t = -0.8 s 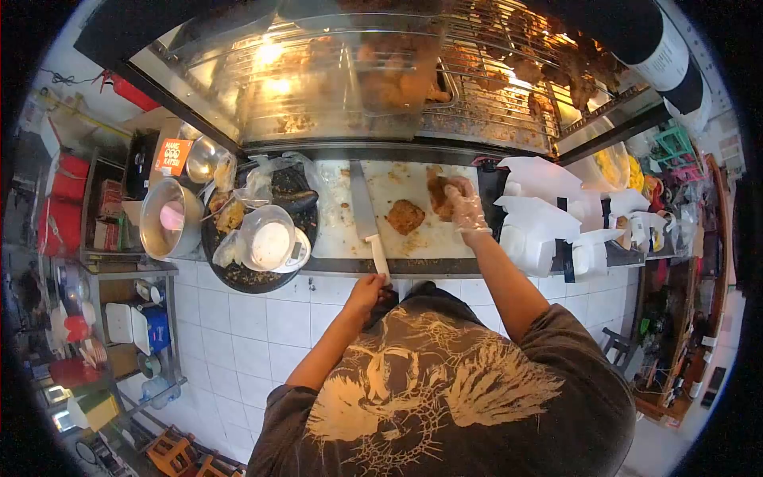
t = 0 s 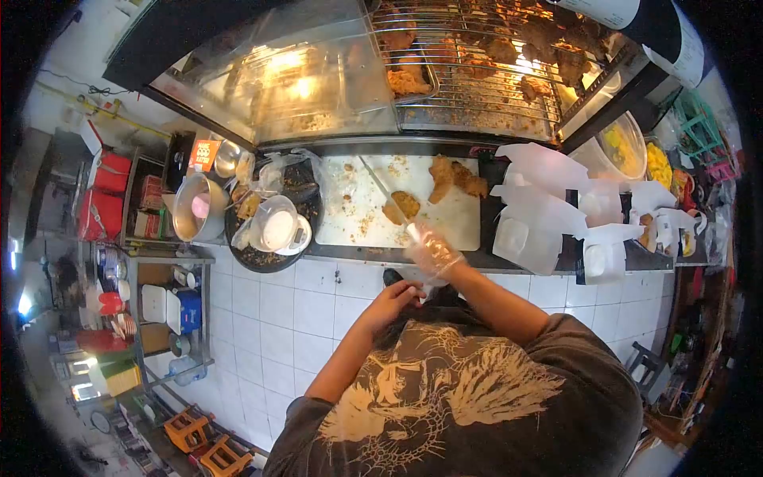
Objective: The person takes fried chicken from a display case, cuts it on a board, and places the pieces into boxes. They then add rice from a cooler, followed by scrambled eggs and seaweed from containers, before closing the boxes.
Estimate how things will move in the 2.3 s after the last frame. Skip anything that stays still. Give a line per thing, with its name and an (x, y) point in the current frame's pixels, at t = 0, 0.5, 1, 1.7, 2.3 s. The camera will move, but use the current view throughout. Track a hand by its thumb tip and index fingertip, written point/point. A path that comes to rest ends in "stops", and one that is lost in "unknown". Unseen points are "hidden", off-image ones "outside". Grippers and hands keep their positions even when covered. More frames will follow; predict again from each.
left hand: (411, 287)/(419, 285) (379, 248)/(379, 244) (377, 204)/(389, 182) (369, 203)/(381, 182) (365, 205)/(376, 182)
right hand: (408, 251)/(406, 240) (432, 260)/(428, 248) (420, 241)/(424, 232) (412, 239)/(415, 232) (407, 242)/(411, 236)

